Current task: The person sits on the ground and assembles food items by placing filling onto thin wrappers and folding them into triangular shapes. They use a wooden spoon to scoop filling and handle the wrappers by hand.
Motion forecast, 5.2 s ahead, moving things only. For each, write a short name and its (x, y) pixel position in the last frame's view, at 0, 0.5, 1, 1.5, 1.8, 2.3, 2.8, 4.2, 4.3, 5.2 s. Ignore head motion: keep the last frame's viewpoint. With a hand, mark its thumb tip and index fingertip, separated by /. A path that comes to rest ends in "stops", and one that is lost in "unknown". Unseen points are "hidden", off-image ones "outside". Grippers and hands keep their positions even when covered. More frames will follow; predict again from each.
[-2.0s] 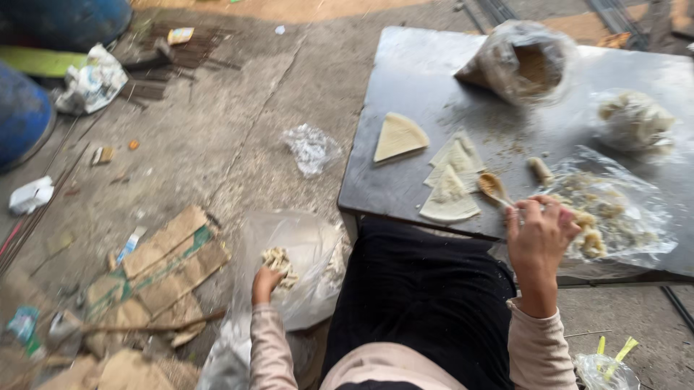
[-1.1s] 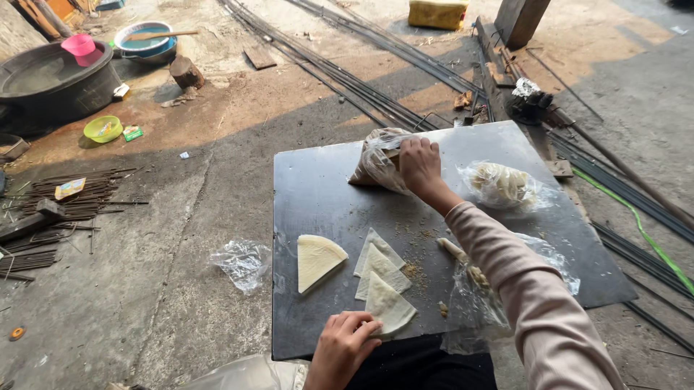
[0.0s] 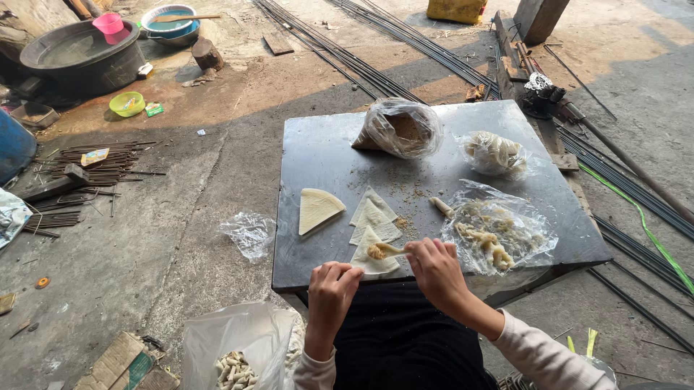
wooden spoon: (388, 251) (386, 255) (395, 249) (395, 265) (393, 264) (423, 236) stops
left hand: (361, 275)/(360, 268) (359, 276)/(358, 270) (360, 276)/(359, 270) (363, 272)/(363, 267) (366, 271)/(367, 263) (362, 279)/(365, 265) (364, 281)/(365, 268) (365, 264)/(364, 260) (364, 263)/(362, 259) (359, 262)/(359, 255)
right hand: (408, 255)/(408, 248) (403, 260)/(403, 251) (412, 255)/(414, 246) (414, 269)/(416, 262) (411, 270)/(410, 265) (435, 237)/(443, 231) (391, 281)/(389, 270) (372, 260)/(373, 257) (372, 260)/(371, 255) (369, 262)/(368, 254)

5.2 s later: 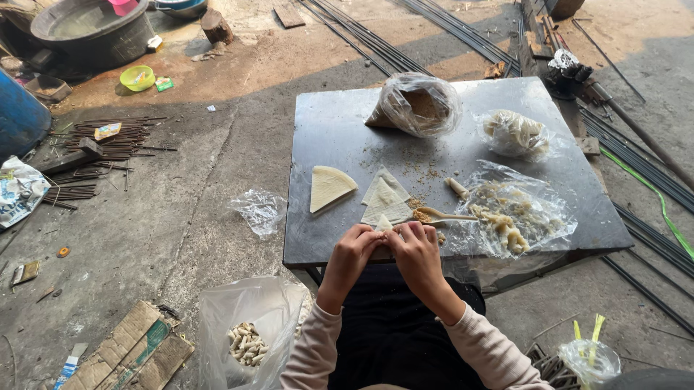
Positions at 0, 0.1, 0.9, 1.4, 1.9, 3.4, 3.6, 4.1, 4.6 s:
wooden spoon: (442, 216) (442, 216) (442, 216) (442, 216) (442, 216) (442, 216) (440, 231) (448, 227) (430, 227)
thin triangular wrapper: (386, 210) (386, 210) (386, 210) (386, 210) (386, 210) (386, 210) (386, 210) (392, 210) (396, 237)
left hand: (378, 241)/(378, 233) (378, 241)/(377, 234) (380, 233)/(377, 225) (379, 234)/(378, 223) (377, 234)/(376, 220) (243, 360)/(237, 351) (265, 349)/(263, 349) (385, 232)/(383, 223) (383, 256)/(383, 251)
right hand: (388, 241)/(387, 232) (385, 242)/(387, 234) (387, 237)/(386, 225) (390, 231)/(387, 224) (386, 226)/(385, 215) (462, 233)/(470, 223) (454, 230)/(458, 226) (453, 227)/(457, 224) (437, 229)/(437, 223)

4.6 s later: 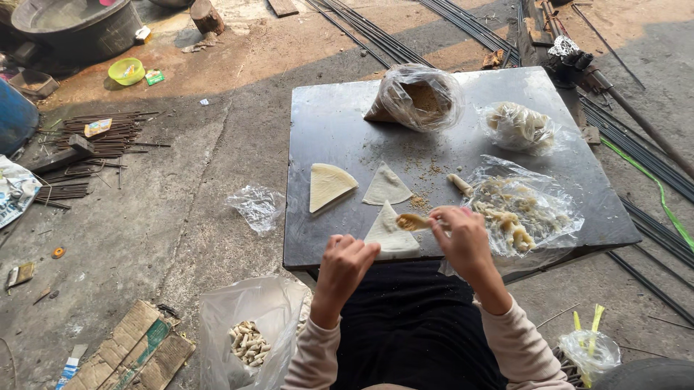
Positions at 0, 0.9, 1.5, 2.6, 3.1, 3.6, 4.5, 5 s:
wooden spoon: (423, 223) (397, 245) (433, 218) stops
left hand: (377, 253)/(376, 248) (372, 260)/(373, 254) (376, 263)/(380, 251) (384, 264)/(385, 252) (380, 252)/(378, 247) (384, 250)/(383, 241) (382, 239)/(382, 231) (378, 236)/(377, 230)
right hand: (430, 225)/(431, 218) (413, 255)/(404, 242) (437, 228)/(441, 211) (393, 262)/(398, 246) (390, 264)/(394, 248) (393, 239)/(392, 234) (392, 238)/(390, 231) (386, 241)/(386, 231)

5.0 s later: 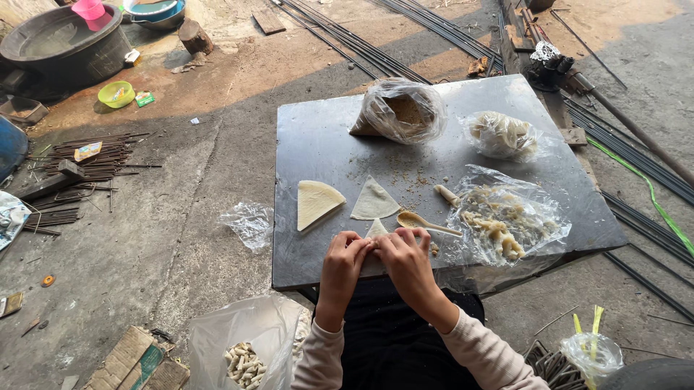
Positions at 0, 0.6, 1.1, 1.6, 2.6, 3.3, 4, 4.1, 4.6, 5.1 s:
wooden spoon: (426, 225) (426, 225) (426, 225) (426, 225) (426, 225) (426, 225) (426, 225) (426, 225) (421, 223) (437, 133)
thin triangular wrapper: (376, 233) (373, 237) (373, 235) (373, 239) (370, 229) (372, 218) (241, 350) hidden hidden hidden
left hand: (368, 246)/(367, 240) (368, 247)/(365, 240) (369, 247)/(363, 241) (369, 246)/(363, 239) (368, 249)/(364, 230) (367, 236)/(363, 216) (250, 343)/(248, 341) (242, 366)/(234, 359) (350, 278)/(353, 270) (367, 200)/(361, 197)
right hand: (376, 251)/(376, 240) (376, 244)/(376, 240) (376, 241)/(374, 235) (379, 245)/(376, 237) (376, 233)/(374, 225) (406, 247)/(419, 219) (457, 293)/(463, 274) (448, 287)/(453, 274) (438, 240)/(446, 231) (452, 134)/(456, 138)

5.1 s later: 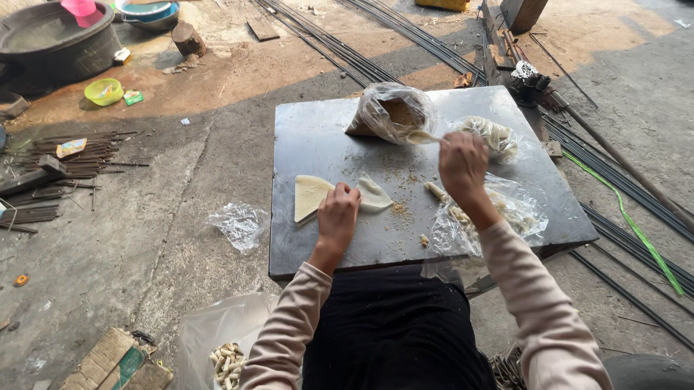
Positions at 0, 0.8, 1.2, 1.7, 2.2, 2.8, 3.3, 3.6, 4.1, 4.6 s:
wooden spoon: (429, 139) (418, 115) (385, 218) (369, 242) (368, 239) (371, 231) (388, 219) stops
thin triangular wrapper: (372, 195) (366, 220) (350, 239) (351, 244) stops
left hand: (359, 202)/(354, 199) (356, 239)/(355, 236) (337, 263)/(338, 255) (339, 263)/(337, 258) (340, 262)/(337, 258) (343, 263)/(340, 257) (340, 267)/(338, 261) (340, 268)/(336, 262) (342, 266)/(341, 254) (347, 268)/(346, 256)
right hand: (443, 141)/(446, 145) (436, 115)/(436, 125) (410, 221)/(406, 222) (389, 242)/(387, 238) (390, 240)/(388, 235) (395, 232)/(395, 229) (372, 263)/(371, 246) (358, 256)/(360, 250) (371, 251)/(366, 239) (369, 255)/(372, 252)

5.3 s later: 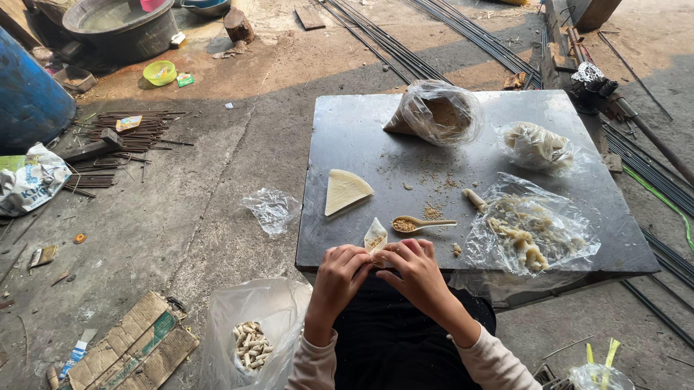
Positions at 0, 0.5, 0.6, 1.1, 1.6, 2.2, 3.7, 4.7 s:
thin triangular wrapper: (376, 241) (377, 231) (377, 231) (378, 228) (379, 227) (378, 223) (369, 221) (358, 218)
left hand: (371, 265)/(368, 258) (374, 244)/(371, 236) (377, 245)/(374, 238) (378, 243)/(377, 232) (379, 241)/(377, 234) (378, 230)/(374, 227) (370, 225)/(367, 209) (364, 223)/(365, 211)
right hand: (379, 276)/(378, 255) (381, 243)/(386, 239) (383, 241)/(385, 236) (390, 240)/(385, 233) (386, 237)/(385, 234) (381, 233)/(385, 229) (378, 226)/(377, 213) (478, 180)/(484, 175)

